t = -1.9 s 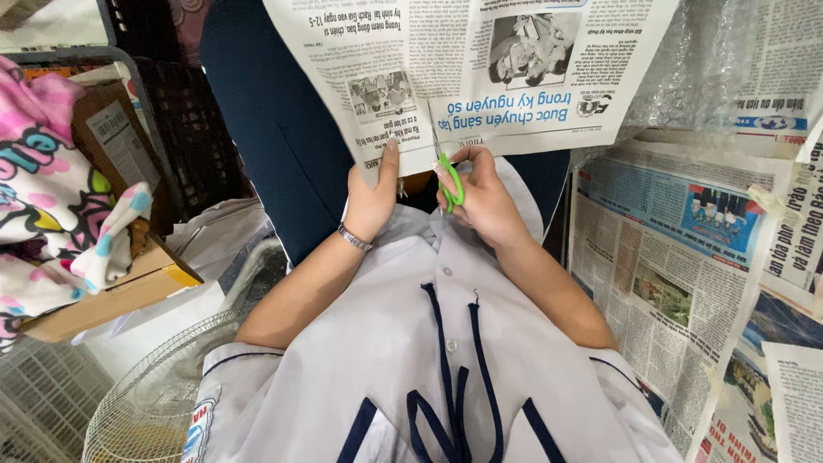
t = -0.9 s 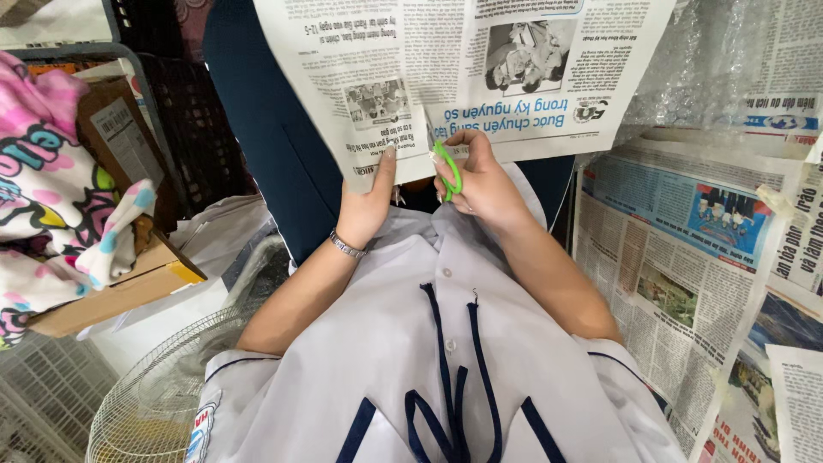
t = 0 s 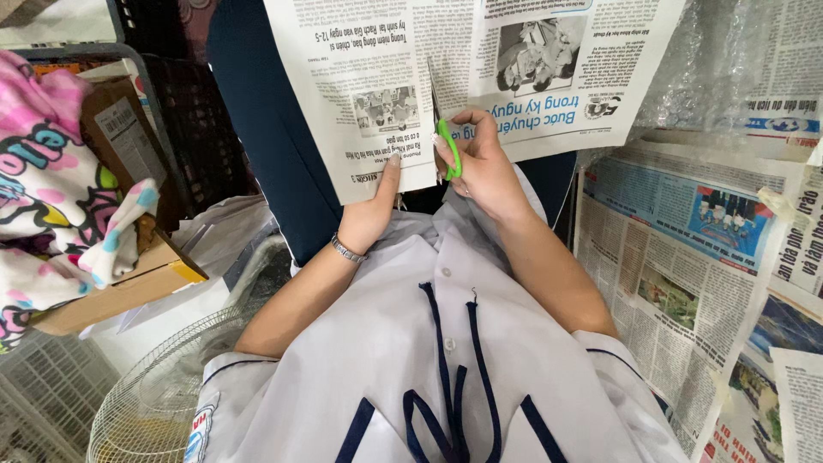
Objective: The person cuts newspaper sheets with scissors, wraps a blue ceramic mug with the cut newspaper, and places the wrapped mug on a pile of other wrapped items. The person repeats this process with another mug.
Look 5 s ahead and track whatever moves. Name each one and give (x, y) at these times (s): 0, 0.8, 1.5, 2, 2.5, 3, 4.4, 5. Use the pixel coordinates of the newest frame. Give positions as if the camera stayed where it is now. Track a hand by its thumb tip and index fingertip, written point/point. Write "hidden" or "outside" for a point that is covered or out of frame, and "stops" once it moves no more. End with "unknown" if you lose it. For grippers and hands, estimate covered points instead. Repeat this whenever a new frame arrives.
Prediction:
green-handled scissors: (444, 132) (447, 110) (446, 91) (448, 76) (449, 58) (445, 46) (613, 99) (614, 176)
newspaper sheet with blue headline: (469, 84) (472, 78) (478, 77) (485, 75) (492, 70) (505, 60) (553, 74) (593, 83)
cut newspaper strip: hidden hidden hidden hidden hidden hidden (351, 78) (483, 86)
left hand: (396, 162)/(394, 147) (402, 170)/(401, 158) (401, 175)/(403, 167) (404, 178)/(405, 167) (406, 189)/(408, 176) (411, 209)/(409, 194) (414, 187)/(426, 177) (488, 192)/(495, 173)
right hand: (441, 140)/(454, 121) (438, 119)/(457, 97) (438, 103)/(462, 77) (437, 84)/(461, 61) (437, 72)/(466, 43) (437, 62)/(466, 33) (594, 104)/(636, 78) (591, 179)/(621, 153)

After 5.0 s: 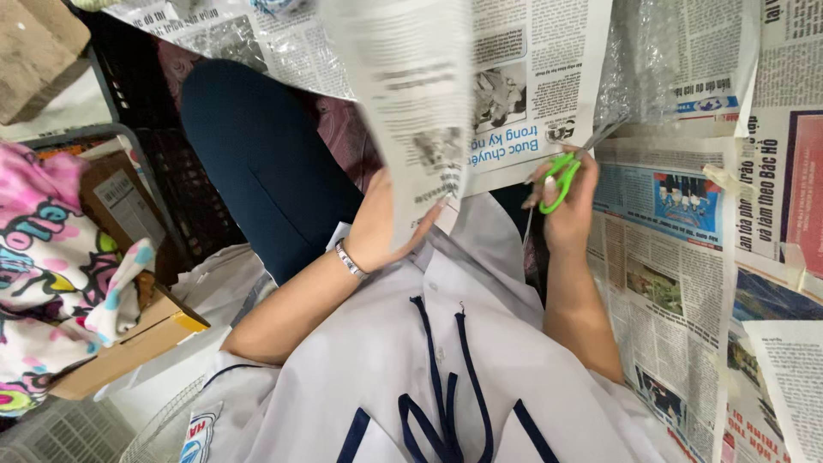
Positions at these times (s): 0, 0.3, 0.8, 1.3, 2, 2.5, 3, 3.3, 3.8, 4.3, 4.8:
green-handled scissors: (566, 170) (530, 163) (575, 150) (591, 164) (481, 220) (474, 212) (475, 208) (473, 209) (474, 205) (472, 199) (471, 194)
newspaper sheet with blue headline: (527, 90) (571, 91) (514, 103) (515, 103) (500, 113) (496, 114) stops
cut newspaper strip: (414, 109) (498, 101) (403, 80) (398, 97) (376, 109) (377, 113) (382, 113) (390, 113) (395, 113) stops
left hand: (438, 202)/(441, 184) (464, 198)/(464, 180) (397, 149)/(403, 141) (400, 160)/(406, 148) (386, 146)/(387, 131) (385, 146)/(382, 132) (388, 146)/(385, 132) (388, 145)/(389, 139) (390, 148)/(390, 146) stops
right hand: (544, 177)/(569, 148) (505, 163)/(547, 125) (552, 145)/(610, 127) (558, 166)/(607, 150) (474, 227)/(466, 217) (467, 217)/(459, 211) (466, 213)/(458, 211) (466, 213)/(457, 215) (466, 208)/(461, 213) (463, 200)/(459, 205) (463, 196)/(460, 203)

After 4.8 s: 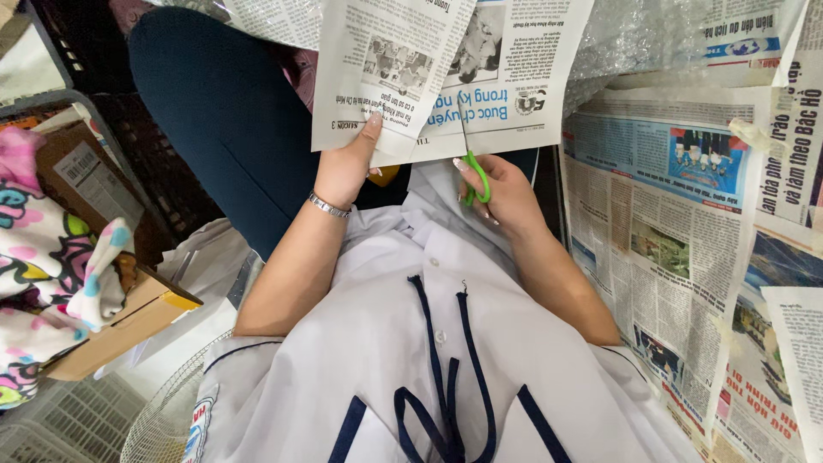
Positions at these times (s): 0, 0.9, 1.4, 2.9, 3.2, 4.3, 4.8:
green-handled scissors: (471, 162) (477, 178) (473, 149) (467, 134) (470, 133) (483, 114) (483, 108)
cut newspaper strip: (383, 75) (369, 71) (373, 71) (417, 55) (423, 53) (432, 46) (387, 78)
left hand: (376, 117)/(377, 114) (370, 116)/(374, 112) (373, 119)/(375, 114) (369, 128)/(371, 116) (373, 131)/(375, 117) (382, 129)/(383, 126) (386, 134)/(384, 122)
right hand: (462, 165)/(459, 172) (467, 186)/(462, 181) (464, 149)/(454, 155) (457, 136)/(449, 134) (460, 133)/(450, 129) (472, 115)/(464, 114) (472, 109)/(467, 109)

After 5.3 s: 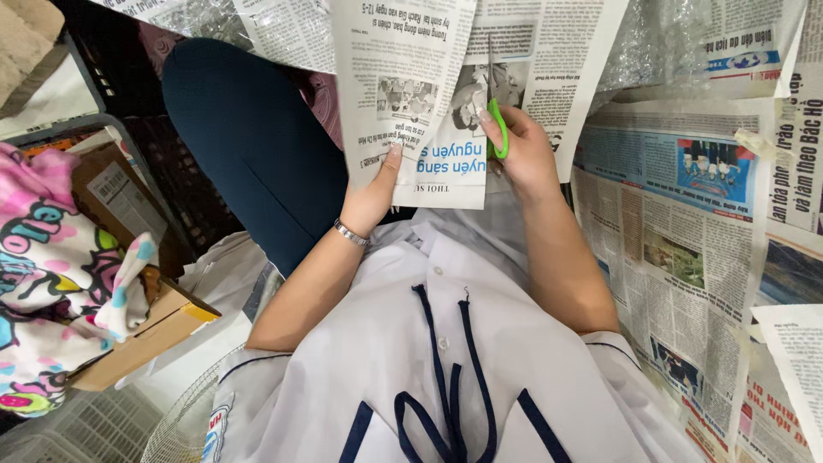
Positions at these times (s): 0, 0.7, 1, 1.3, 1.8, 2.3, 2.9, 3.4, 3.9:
green-handled scissors: (494, 111) (493, 105) (494, 100) (497, 93) (503, 85) (497, 76) hidden hidden (625, 49)
newspaper sheet with blue headline: (512, 84) (515, 84) (517, 81) (521, 78) (530, 75) (522, 68) (565, 90) (572, 69) (552, 140)
cut newspaper strip: (399, 84) (392, 87) (399, 87) (398, 88) (417, 86) (369, 92) (472, 89) (458, 81) (481, 105)
left hand: (397, 150)/(397, 140) (403, 161)/(404, 149) (404, 162)/(402, 149) (406, 164)/(406, 153) (403, 172)/(398, 165) (394, 173)/(388, 162) (409, 193)/(394, 188) (409, 197)/(395, 192) (404, 194)/(403, 185)
right hand: (484, 115)/(477, 115) (483, 108)/(476, 108) (486, 104)/(479, 103) (488, 98)/(482, 96) (494, 83)/(483, 84) (488, 73)/(481, 73) (491, 57)/(487, 47) (491, 34)/(483, 26) (586, 68)/(623, 32)

